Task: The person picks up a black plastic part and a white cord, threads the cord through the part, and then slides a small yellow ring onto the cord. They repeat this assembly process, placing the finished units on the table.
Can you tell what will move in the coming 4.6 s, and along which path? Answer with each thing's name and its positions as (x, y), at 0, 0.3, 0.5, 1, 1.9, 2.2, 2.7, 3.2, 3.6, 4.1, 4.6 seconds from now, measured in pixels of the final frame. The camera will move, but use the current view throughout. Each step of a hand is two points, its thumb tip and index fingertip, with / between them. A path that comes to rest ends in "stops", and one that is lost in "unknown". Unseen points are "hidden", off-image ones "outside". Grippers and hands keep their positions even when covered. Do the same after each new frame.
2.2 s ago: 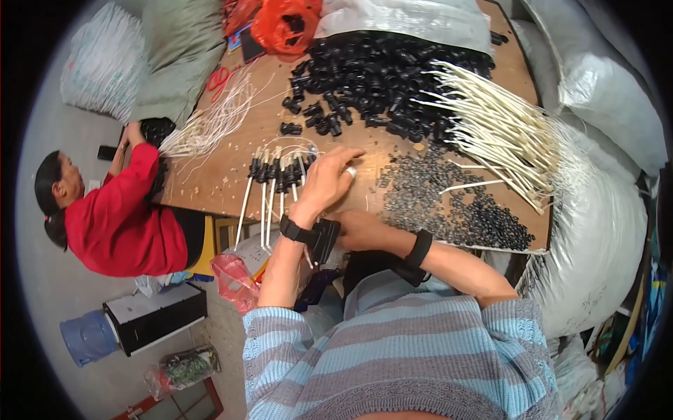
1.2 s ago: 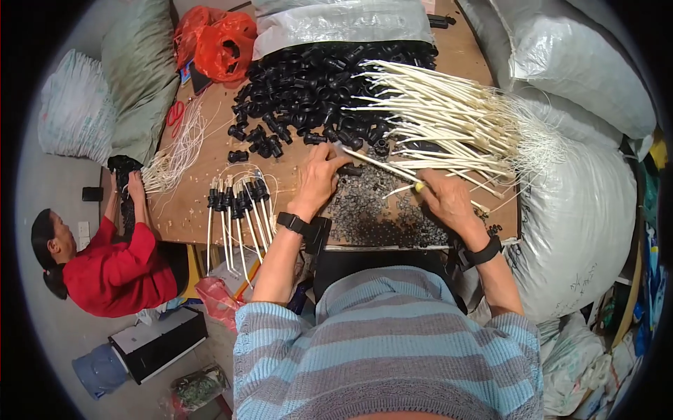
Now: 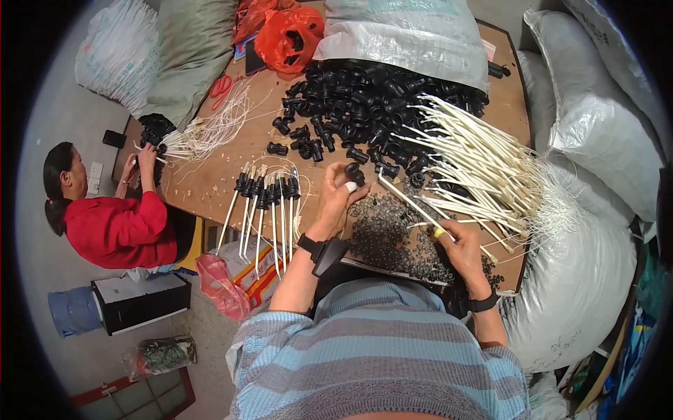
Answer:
black plastic socket part: (354, 174) (346, 181) (352, 187) (380, 227) (378, 212) (379, 212) (384, 218) (392, 227) (392, 231) (392, 253) (385, 243)
white sleeved cord: (412, 205) (410, 206) (409, 206) (415, 236) (367, 220) (368, 221) (370, 223) (370, 229) (379, 233) (379, 260) (374, 252)
left hand: (355, 179)/(353, 166) (351, 184)/(349, 168) (356, 192)/(353, 176) (377, 232)/(396, 217) (379, 221)/(385, 207) (388, 225)/(393, 214) (380, 227)/(389, 210) (377, 231)/(393, 218) (384, 233)/(393, 221) (336, 226)/(341, 208) (379, 248)/(385, 239)
right hand: (440, 234)/(436, 227) (436, 233)/(434, 225) (435, 235)/(433, 226) (433, 242)/(428, 233) (408, 234)/(407, 224) (403, 242)/(404, 232) (412, 236)/(411, 226) (408, 235)/(405, 223) (405, 239)/(399, 226) (399, 236)/(397, 232) (397, 241)/(394, 235)

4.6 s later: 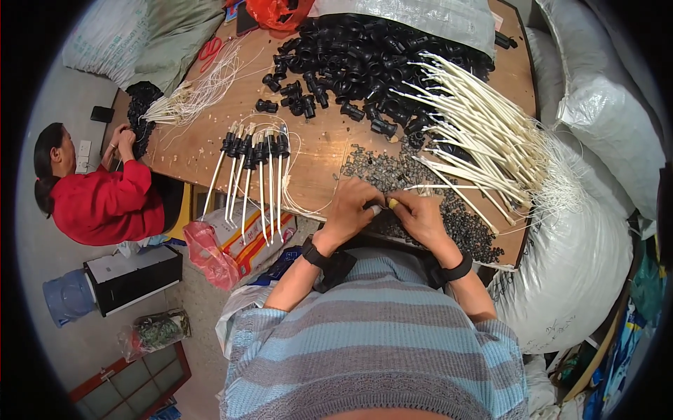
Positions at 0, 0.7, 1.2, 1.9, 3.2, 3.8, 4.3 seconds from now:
black plastic socket part: (381, 206) (379, 212) (374, 210) (379, 194) (384, 194) (377, 192) (359, 194)
white sleeved cord: (368, 215) (367, 218) (360, 213) (361, 199) (371, 198) (354, 197) (345, 201)
left hand: (374, 211)/(381, 202) (357, 198)/(366, 180) (370, 201)/(377, 195) (380, 185)/(393, 161) (382, 199)/(389, 182) (368, 196)/(373, 185) (355, 201)/(360, 184)
right hand: (394, 204)/(390, 198) (392, 213)/(390, 205) (390, 208)/(385, 198) (392, 189)/(387, 191) (403, 201)/(396, 184) (376, 199)/(382, 187) (369, 204)/(373, 183)

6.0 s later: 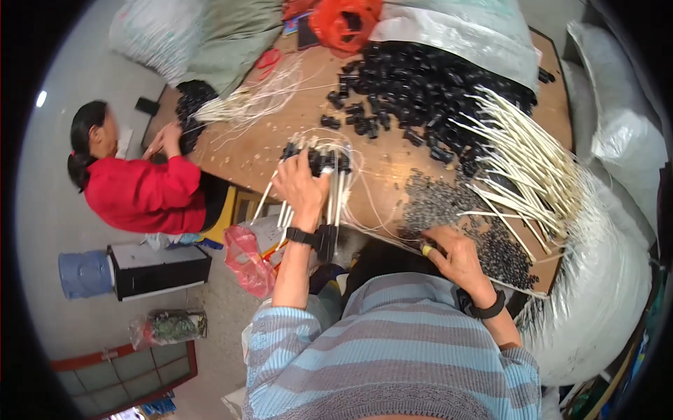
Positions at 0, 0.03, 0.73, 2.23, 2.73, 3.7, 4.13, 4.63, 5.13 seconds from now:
black plastic socket part: (442, 155) (442, 155) (424, 161) (417, 187) (446, 205) (427, 198) (434, 206) (437, 215) (437, 215)
white sleeved cord: hidden hidden (483, 185) (459, 211) (436, 202) (411, 204) (415, 210) (417, 216) (425, 218)
left hand: (322, 169)/(306, 152) (329, 170)/(317, 152) (417, 170)/(424, 152) (409, 199)/(432, 177) (446, 219)/(466, 199) (413, 208)/(427, 191) (417, 213)/(435, 199) (417, 219)/(436, 206) (429, 222)/(441, 204)
right hand: (426, 255)/(424, 239) (433, 249)/(432, 233) (496, 212)/(497, 203) (474, 227)/(467, 211) (476, 221)/(478, 196) (452, 213)/(451, 203) (453, 217)/(451, 207) (449, 222)/(447, 213) (447, 224)/(443, 211)

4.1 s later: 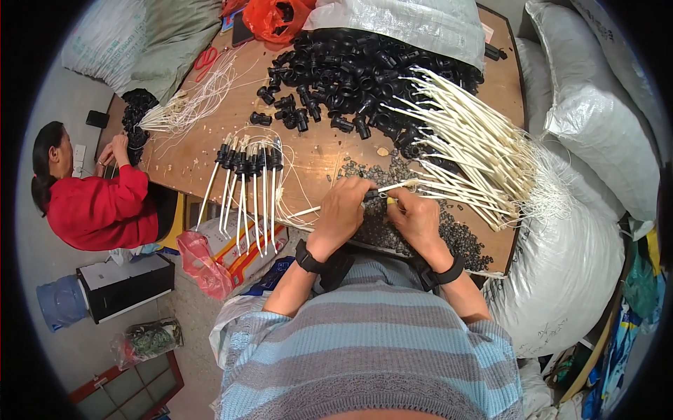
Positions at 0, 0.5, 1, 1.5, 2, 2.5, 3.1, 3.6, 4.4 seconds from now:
black plastic socket part: (369, 195) (374, 204) (373, 204) (380, 209) (379, 203) (372, 198) (367, 198) (380, 207) (356, 192)
white sleeved cord: (352, 199) (355, 206) (363, 207) (362, 214) (365, 208) (355, 207) (358, 206) (366, 210) (338, 195)
left hand: (355, 203)/(372, 187) (356, 209)/(374, 194) (368, 211)/(379, 192) (327, 183)/(332, 170) (368, 195)/(378, 191) (373, 193)/(376, 177) (370, 196)/(378, 184) (373, 213)/(383, 197) (344, 193)/(349, 184)
right hand: (393, 204)/(390, 194) (389, 209)/(386, 200) (387, 211)/(382, 199) (392, 209)/(389, 202) (390, 199)/(391, 197) (385, 199)/(381, 200) (389, 202)/(387, 197) (401, 214)/(390, 200) (394, 196)/(394, 179)

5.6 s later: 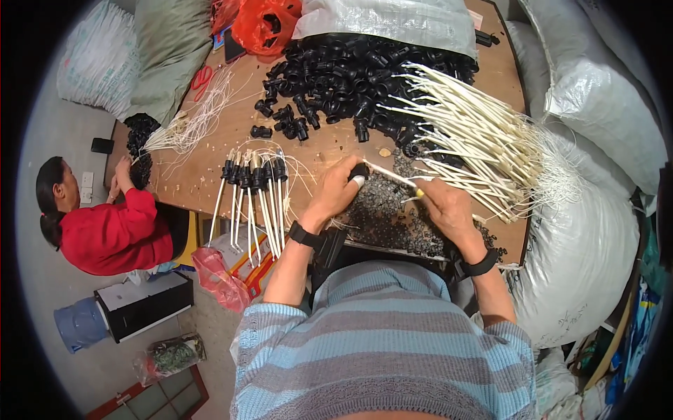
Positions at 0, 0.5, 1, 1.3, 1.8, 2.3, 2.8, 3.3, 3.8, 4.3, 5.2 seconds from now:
black plastic socket part: (359, 172) (384, 196) (341, 178) (354, 184) (366, 191) (379, 201) (378, 209) (383, 223) (380, 221) (385, 223) (384, 196)
white sleeved cord: (410, 184) (413, 208) (333, 190) (344, 197) (353, 198) (358, 206) (366, 212) (374, 235) (370, 236) (374, 229) (364, 209)
left hand: (359, 180)/(360, 167) (371, 190)/(385, 184) (355, 191)/(356, 181) (364, 194)/(365, 184) (362, 203)/(372, 187) (363, 210)/(380, 194) (370, 210)/(377, 204) (335, 182)/(341, 164) (368, 220)/(373, 214) (356, 187)/(361, 169) (386, 192)/(389, 179)
right hand: (423, 194)/(418, 183) (411, 208)/(409, 190) (464, 200)/(464, 209) (392, 212)/(392, 203) (398, 210)/(394, 200) (395, 208)/(393, 203) (390, 214)/(385, 204) (391, 212)/(388, 206) (388, 215)/(385, 211) (393, 212)/(390, 209) (398, 198)/(395, 195)

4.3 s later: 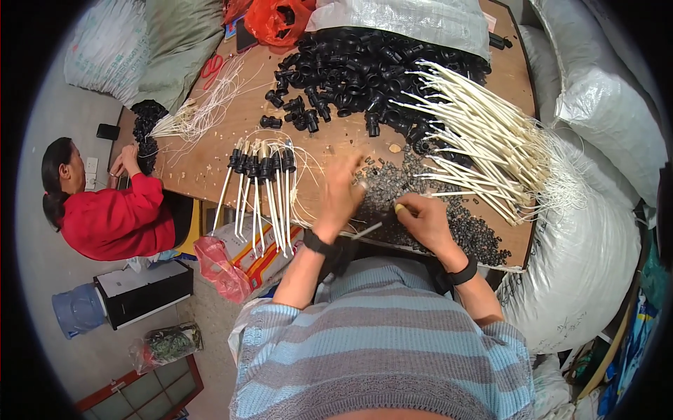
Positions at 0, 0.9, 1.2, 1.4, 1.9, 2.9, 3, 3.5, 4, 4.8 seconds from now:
black plastic socket part: (391, 218) (391, 192) (386, 194) (382, 193) (396, 200) (390, 209) (378, 208) (372, 256) (369, 248) (225, 139)
white sleeved cord: (380, 225) (370, 204) (371, 204) (370, 207) (374, 204) (359, 215) (359, 217) (359, 265) (348, 255) (210, 149)
left hand: (363, 181)/(370, 164) (394, 188)/(398, 174) (390, 190)/(394, 185) (384, 188)/(388, 185) (392, 205)/(403, 190) (380, 216)/(390, 203) (372, 216)/(380, 200) (379, 256)/(386, 257) (364, 253)/(372, 237) (238, 163)/(231, 157)
right hand: (400, 208)/(397, 205) (405, 194)/(403, 192) (403, 197)/(404, 193) (403, 207)/(402, 200) (418, 212)/(411, 194) (391, 216)/(399, 214) (388, 218)/(392, 207) (380, 253)/(379, 249) (393, 257)/(389, 248) (357, 253)/(343, 224)

